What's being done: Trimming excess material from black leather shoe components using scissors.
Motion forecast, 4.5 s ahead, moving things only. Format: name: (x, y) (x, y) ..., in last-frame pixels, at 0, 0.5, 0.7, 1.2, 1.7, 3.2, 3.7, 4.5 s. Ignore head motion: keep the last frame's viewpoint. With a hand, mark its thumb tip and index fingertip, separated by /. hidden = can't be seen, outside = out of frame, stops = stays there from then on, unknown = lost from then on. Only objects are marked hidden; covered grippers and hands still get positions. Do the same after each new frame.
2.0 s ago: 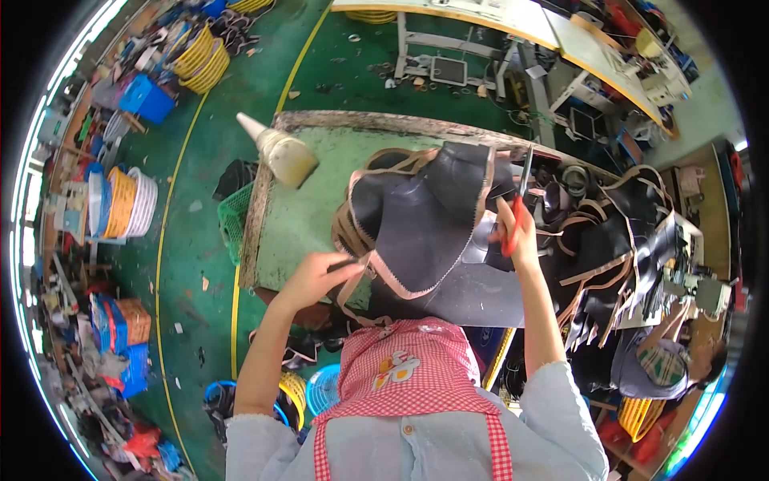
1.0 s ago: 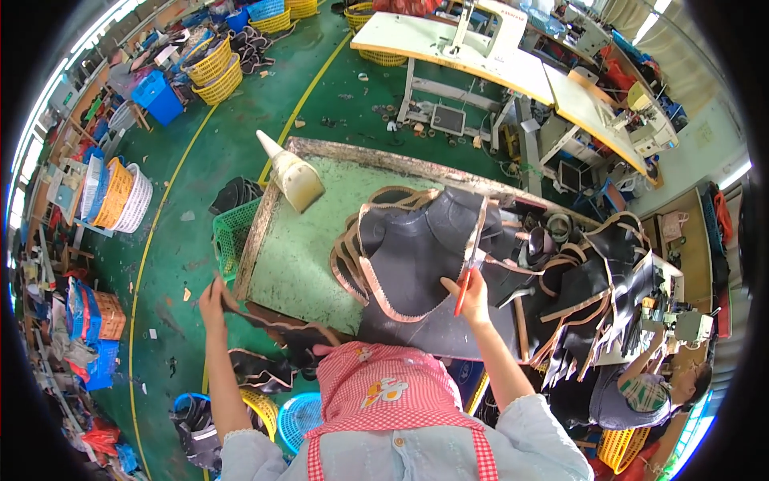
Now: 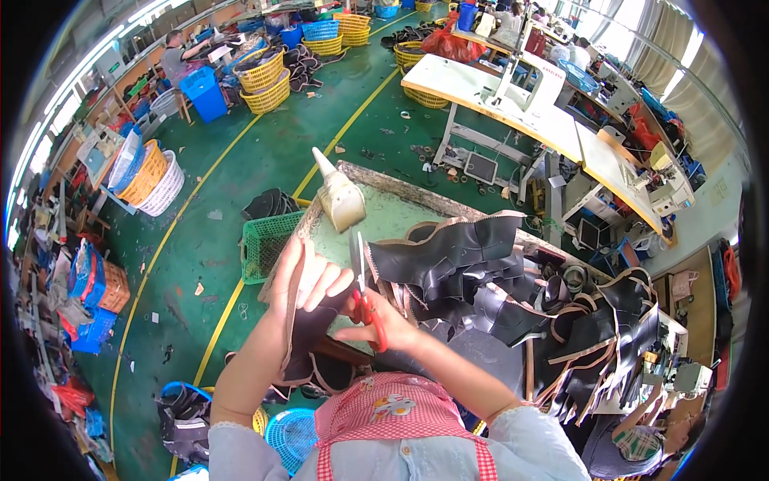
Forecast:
red-handled scissors: (363, 295) (522, 195) (543, 199) (489, 214) (436, 206) (577, 176) (548, 285) (412, 332)
black leather shoe upper with tan trim: (310, 319) (409, 229) (431, 220) (411, 232) (359, 238) (462, 200) (446, 265) (446, 265)
black leather shoe upper with tan trim: hidden hidden (365, 372) (344, 373) (288, 364) (267, 341) (340, 313) (375, 326)
left hand: (285, 233)/(293, 278) (345, 306)/(351, 281) (365, 332)/(369, 306) (314, 363)/(322, 354) (253, 362)/(250, 346) (368, 345)/(370, 342) (375, 295)/(377, 304) (363, 315)/(356, 317)
right hand: (340, 330)/(352, 303) (453, 203)/(492, 206) (488, 195)/(522, 203) (435, 222)/(469, 221) (388, 218)/(421, 217) (528, 179)/(524, 155) (537, 280)/(535, 287) (406, 337)/(413, 358)

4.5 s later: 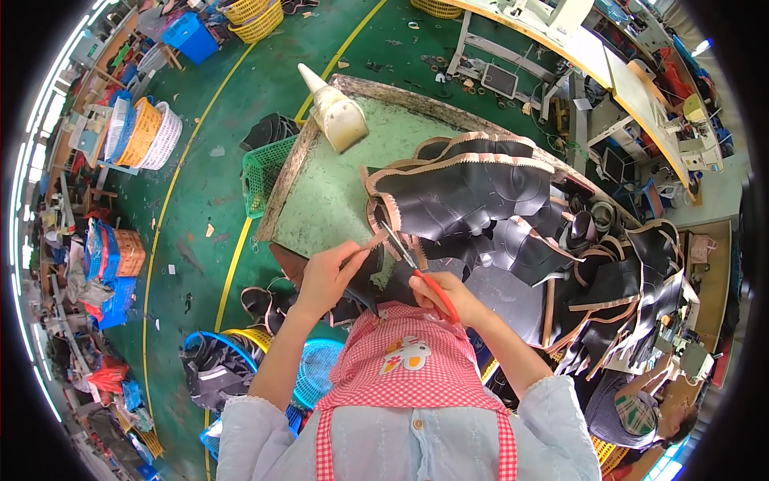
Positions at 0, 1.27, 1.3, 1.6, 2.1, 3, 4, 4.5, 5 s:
red-handled scissors: (421, 274) (617, 191) (601, 198) (456, 285) (421, 271) (412, 260) (584, 183) (459, 308) (431, 276)
black leather shoe upper with tan trim: (367, 283) (497, 172) (492, 184) (402, 195) stops
black leather shoe upper with tan trim: hidden (355, 255) (361, 259) (372, 263) (341, 261) (328, 277) (490, 212) (483, 214) (483, 214)
black leather shoe upper with tan trim: hidden hidden hidden hidden hidden hidden (410, 291) (386, 280) (367, 304)
left hand: (363, 254)/(354, 256) (364, 235)/(359, 236) (372, 239)/(367, 239) (385, 246)/(379, 245) (350, 251)/(358, 234) (318, 260)/(327, 246) (403, 300)/(401, 292) (382, 273)/(374, 265) (331, 279)/(328, 272)
right hand: (412, 281)/(421, 304) (606, 178)/(611, 174) (594, 191)/(597, 194) (453, 293)/(450, 292) (419, 283)/(421, 297) (402, 278)/(416, 299) (569, 174)/(573, 183) (456, 314)/(450, 321) (402, 320)/(407, 284)

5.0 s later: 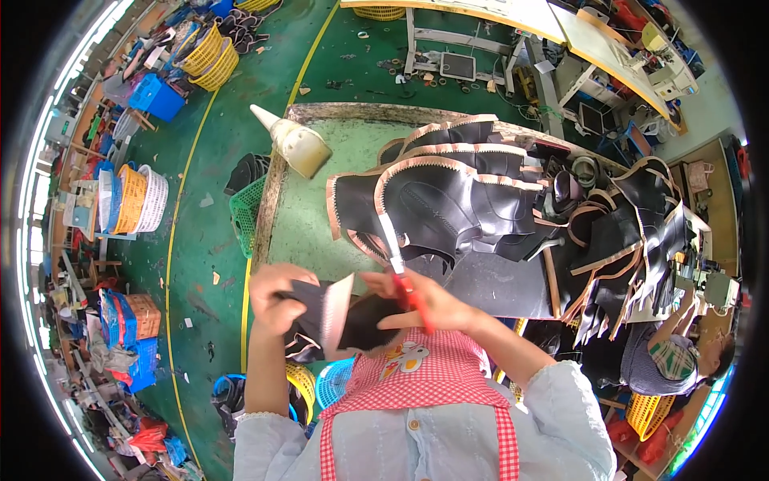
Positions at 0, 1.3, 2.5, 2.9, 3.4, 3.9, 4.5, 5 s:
red-handled scissors: (402, 277) (523, 225) (430, 262) (458, 250) (464, 136) (431, 170) (407, 275) (374, 255)
black leather shoe upper with tan trim: (342, 315) (483, 217) (488, 242) (487, 250) (412, 153) (402, 166) (383, 168) (383, 168)
black leather shoe upper with tan trim: hidden (402, 303) (395, 294) (398, 289) (394, 273) (379, 293) (361, 286) (245, 306)
left hand: (297, 298)/(299, 293) (406, 282)/(401, 276) (419, 289)/(425, 292) (416, 315)/(428, 303) (404, 203)/(397, 208) (369, 263)/(369, 258) (347, 269)/(353, 264) (151, 277)/(165, 274)
right hand: (383, 324)/(382, 289) (503, 215)/(508, 211) (447, 264)/(444, 250) (456, 267)/(465, 242) (449, 157)/(476, 134) (422, 186)/(443, 159) (400, 287)/(420, 286) (355, 296)/(361, 265)

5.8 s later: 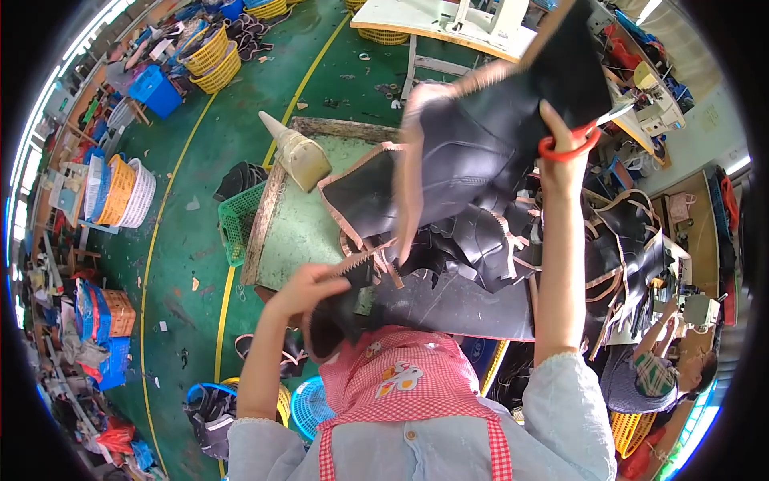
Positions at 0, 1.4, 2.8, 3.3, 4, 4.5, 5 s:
red-handled scissors: (579, 135) (620, 143) (627, 178) (484, 270) (410, 262) (647, 178) (574, 232)
black leather shoe upper with tan trim: (336, 307) (493, 153) hidden hidden hidden hidden hidden
black leather shoe upper with tan trim: hidden (348, 326) (484, 180) (457, 148) stops
black leather shoe upper with tan trim: hidden hidden hidden (364, 279) (356, 270) (544, 205) (500, 203)
black leather shoe upper with tan trim: hidden hidden hidden hidden hidden (428, 304) (410, 248)
left hand: (348, 286)/(350, 279) (376, 317)/(382, 299) (401, 293)/(416, 263) (402, 250)/(404, 249) (357, 194)/(374, 196) (405, 324)/(405, 313) (404, 221)/(393, 214)
right hand: (538, 118)/(539, 106) (590, 102)/(594, 77) (577, 148)/(580, 131) (494, 282)/(473, 297) (386, 292)/(400, 256) (613, 150)/(621, 134) (569, 219)/(571, 220)

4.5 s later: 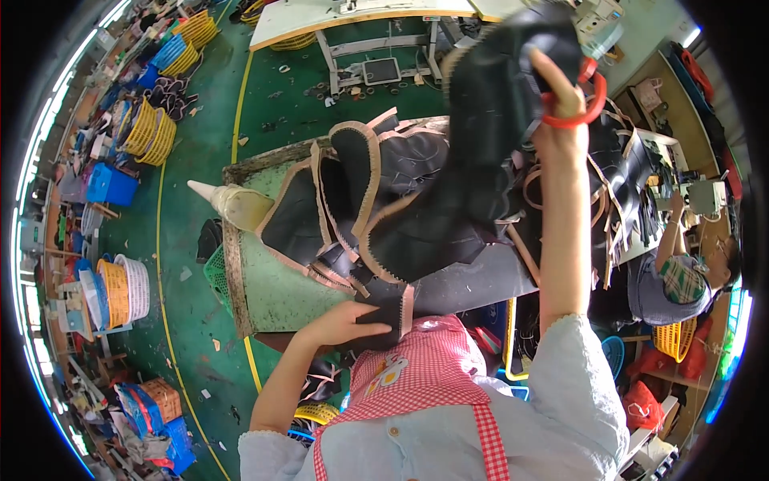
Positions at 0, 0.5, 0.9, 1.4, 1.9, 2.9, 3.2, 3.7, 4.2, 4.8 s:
red-handled scissors: (583, 87) (533, 169) (432, 269) (417, 259) (350, 303) (530, 177) (447, 191) (379, 188) (365, 253) (293, 244)
black leather shoe upper with tan trim: (475, 162) (443, 169) (426, 187) (426, 187) (426, 187) hidden hidden hidden hidden hidden
black leather shoe upper with tan trim: (382, 315) (338, 272) (349, 268) (348, 279) (319, 263) (446, 157) (404, 178) (382, 166) (371, 165) (371, 165)
black leather shoe upper with tan trim: hidden hidden hidden hidden hidden (344, 265) (327, 276) (311, 290) (312, 293) (258, 251)
left hand: (378, 335)/(377, 322) (333, 242)/(324, 236) (343, 260)/(333, 249) (344, 268)/(333, 252) (271, 236)/(277, 231) (370, 224)/(351, 221) (334, 240)/(321, 248) (301, 241)/(296, 248) (305, 246)/(297, 258) (207, 265)/(237, 250)
right hand: (526, 71)/(530, 47) (521, 157)/(526, 157) (428, 279)/(430, 285) (404, 267)/(422, 283) (338, 330)/(344, 288) (515, 168)/(515, 170) (424, 190)/(438, 180) (365, 187)/(378, 188) (356, 255)/(370, 280) (274, 287)/(272, 253)

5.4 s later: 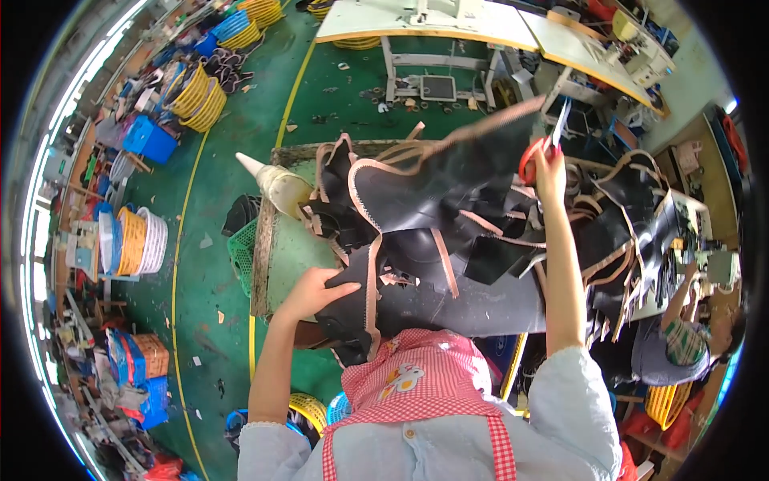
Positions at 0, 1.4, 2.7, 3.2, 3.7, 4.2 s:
red-handled scissors: (547, 144) (385, 165) (415, 284) (357, 220) (587, 142) (441, 289)
black leather shoe upper with tan trim: (353, 301) (265, 213) (356, 247) (356, 247) hidden hidden
black leather shoe upper with tan trim: hidden hidden (180, 326) (291, 235) (389, 174) (398, 224)
left hand: (355, 289)/(347, 288) (245, 229)/(257, 187) (127, 322)/(129, 316) (185, 268)/(203, 245) (350, 286)/(346, 285) (372, 270)/(370, 267)
right hand: (528, 145)/(533, 152) (317, 212)/(359, 190) (399, 296)/(414, 302) (305, 245)/(310, 217) (550, 113)/(562, 88) (431, 293)/(435, 301)

